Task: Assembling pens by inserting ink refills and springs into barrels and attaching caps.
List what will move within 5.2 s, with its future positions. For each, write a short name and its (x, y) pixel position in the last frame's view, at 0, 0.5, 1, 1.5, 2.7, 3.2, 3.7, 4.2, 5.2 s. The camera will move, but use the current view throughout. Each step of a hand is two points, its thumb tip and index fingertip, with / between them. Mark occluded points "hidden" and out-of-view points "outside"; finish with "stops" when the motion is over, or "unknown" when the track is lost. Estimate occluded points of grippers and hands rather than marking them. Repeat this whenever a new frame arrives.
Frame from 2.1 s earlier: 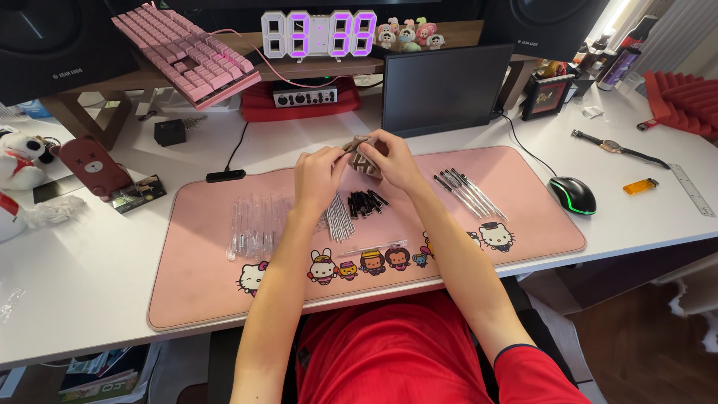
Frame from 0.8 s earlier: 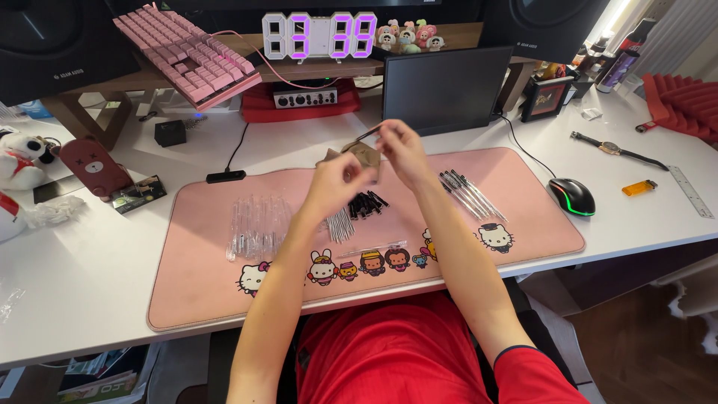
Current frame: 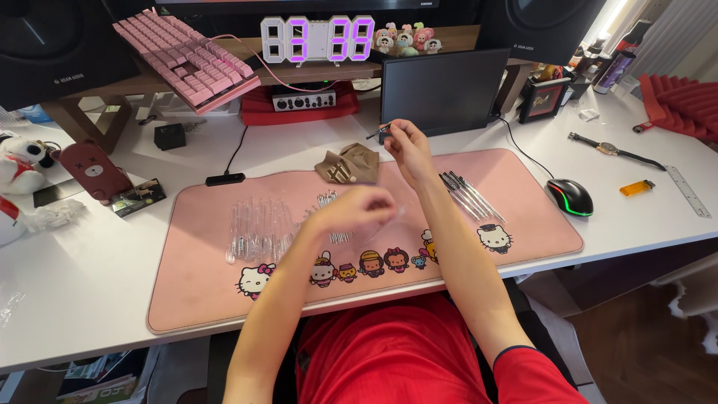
clear pen barrel: (376, 219) (348, 172) (351, 171) (353, 170) (357, 166) (351, 167) (350, 167) (358, 160) (355, 159)
black pen tip piece: (378, 131) (380, 138) (377, 143) (375, 141) (372, 141) (364, 145) (360, 148) (369, 138) (367, 137)
left hand: (392, 215)/(396, 215) (358, 166)/(355, 161) (359, 171)/(357, 160) (359, 173)/(358, 161) (359, 171)/(357, 160) (358, 167)/(354, 157) (356, 165)/(353, 156) (358, 165)/(360, 165) (359, 167)/(358, 165)
right hand: (393, 124)/(391, 126) (393, 124)/(386, 124) (386, 127)/(381, 124) (387, 126)/(382, 121) (380, 130)/(374, 126) (367, 139)/(361, 134) (365, 142)/(358, 136) (374, 134)/(373, 119) (360, 147)/(363, 122)

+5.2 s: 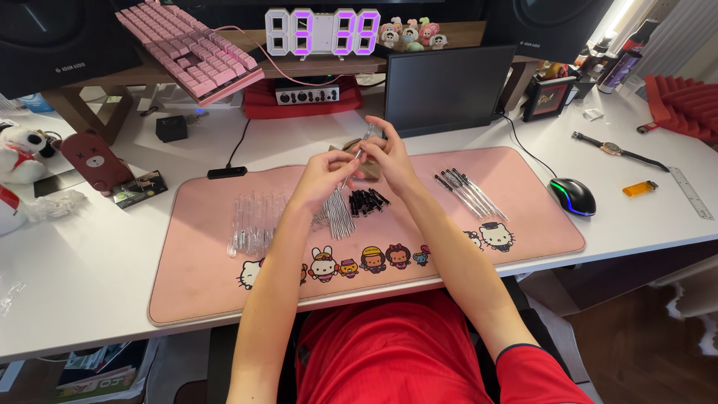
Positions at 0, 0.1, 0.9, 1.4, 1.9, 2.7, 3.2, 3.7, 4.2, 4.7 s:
clear pen barrel: (358, 155) (358, 155) (357, 153) (358, 155) (360, 153) (327, 135) (348, 153) (352, 149) (347, 127) (336, 138)
black pen tip piece: (370, 132) (370, 132) (368, 131) (370, 133) (376, 130) (352, 138) (365, 174) (334, 164) (326, 126) (314, 116)
left hand: (362, 163)/(361, 161) (362, 163)/(361, 161) (359, 161)/(359, 158) (361, 161)/(361, 159) (341, 139)/(358, 156) (325, 134)/(326, 130) (344, 143)/(355, 144) (327, 131)/(355, 139) (293, 122)/(333, 122) (340, 141)/(343, 135)
right hand: (363, 143)/(366, 117) (362, 142)/(366, 116) (360, 143)/(365, 116) (363, 140)/(367, 119) (368, 137)/(375, 119) (366, 137)/(364, 142) (378, 127)/(351, 142) (379, 125)/(368, 137) (383, 123)/(375, 131) (365, 136)/(348, 149)

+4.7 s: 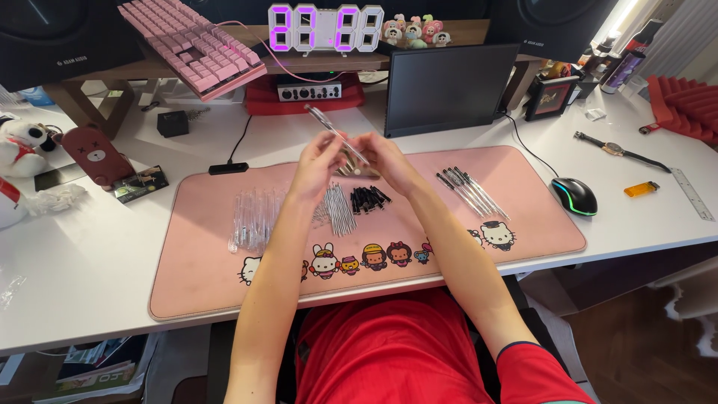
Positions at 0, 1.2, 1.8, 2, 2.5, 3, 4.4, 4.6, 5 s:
clear pen barrel: (338, 136) (343, 134) (346, 135) (344, 136) (358, 138) (355, 135) (352, 131) (379, 124) (468, 165)
black pen tip piece: (316, 113) (367, 138) (375, 137) (373, 139) (383, 141) (384, 135) (376, 130) (403, 122) (456, 147)
left hand: (342, 138)/(345, 132) (322, 132)/(322, 126) (323, 131)/(325, 128) (323, 133)/(324, 129) (332, 135)/(332, 130) (333, 134)/(333, 130) (329, 133)/(331, 127) (327, 133)/(332, 129) (322, 128)/(329, 134)
right hand: (367, 134)/(350, 147) (378, 129)/(365, 132) (391, 131)/(362, 125) (389, 131)/(362, 130) (412, 118)/(371, 134) (404, 122)/(373, 129) (381, 126)/(368, 121) (414, 119)/(405, 114) (451, 155)/(456, 160)

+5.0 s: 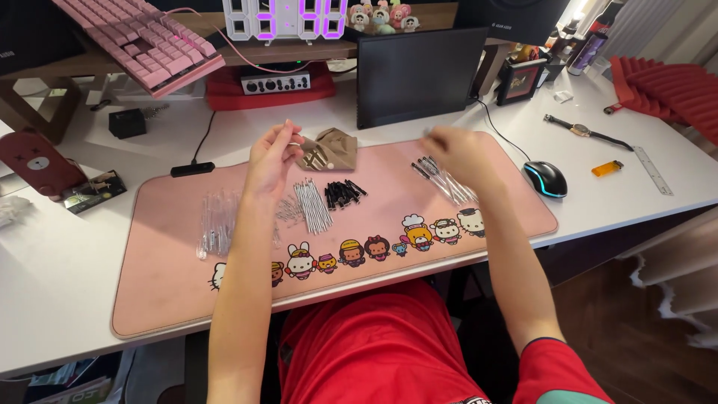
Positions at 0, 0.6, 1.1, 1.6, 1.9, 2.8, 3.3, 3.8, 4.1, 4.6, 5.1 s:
brown pouch of pen parts: (328, 151) (328, 151) (319, 154) (311, 157) (310, 149) (351, 125) (338, 134) stops
clear pen barrel: (442, 154) (433, 175) (426, 190) stops
black pen tip piece: (430, 136) hidden hidden (407, 175) stops
clear pen barrel: hidden hidden hidden hidden hidden (318, 95) (331, 115) (336, 127) (337, 124) stops
left hand: (291, 122)/(299, 128) (218, 123)/(222, 133) (214, 223)/(194, 233) (214, 226)/(197, 236) (213, 229)/(197, 238) (314, 120)/(316, 111) (320, 134)/(320, 134) (336, 144)/(326, 136) (328, 142)/(319, 133) (326, 135)/(329, 140) (331, 139)/(326, 142)
right hand: (425, 144)/(430, 149) (401, 173)/(418, 169) (334, 145)/(337, 136) (315, 155)/(309, 140) (316, 139)/(311, 133) (352, 118)/(356, 121) (335, 127)/(329, 126) (334, 124)/(331, 131) (341, 116)/(336, 119) (345, 117)/(338, 117) (340, 116)/(337, 129)

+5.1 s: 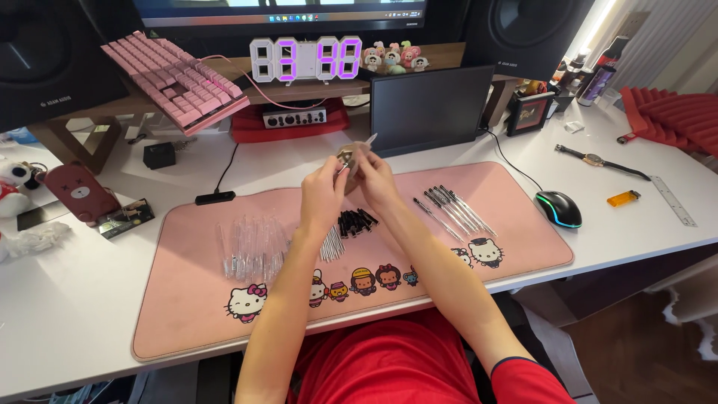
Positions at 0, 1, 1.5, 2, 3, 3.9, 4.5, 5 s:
clear pen barrel: (358, 154) (355, 162) (353, 164) (354, 161) (351, 164) (321, 149) (341, 168) (357, 164)
left hand: (347, 169)/(342, 172) (352, 172)/(345, 176) (354, 173)/(347, 176) (351, 172)/(345, 176) (347, 168)/(344, 172) (322, 154)/(334, 157) (350, 174)/(344, 171) (351, 170)/(354, 180)
right hand: (355, 147)/(352, 160) (369, 143)/(363, 145) (370, 143)/(366, 144) (365, 149)/(360, 151) (377, 145)/(372, 147) (371, 142)/(369, 155) (348, 155)/(346, 158) (373, 142)/(369, 152)

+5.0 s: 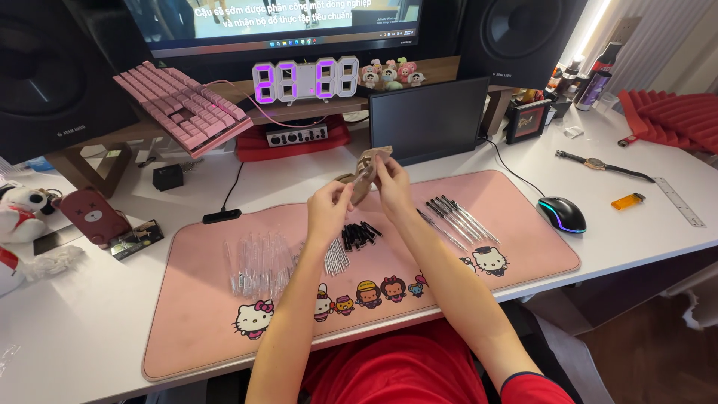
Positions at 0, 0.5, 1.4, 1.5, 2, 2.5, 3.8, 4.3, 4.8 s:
right hand: (372, 156)/(369, 166) (366, 158)/(363, 165) (371, 157)/(363, 159) (372, 154)/(366, 156) (385, 149)/(378, 152) (383, 152)/(378, 160) stops

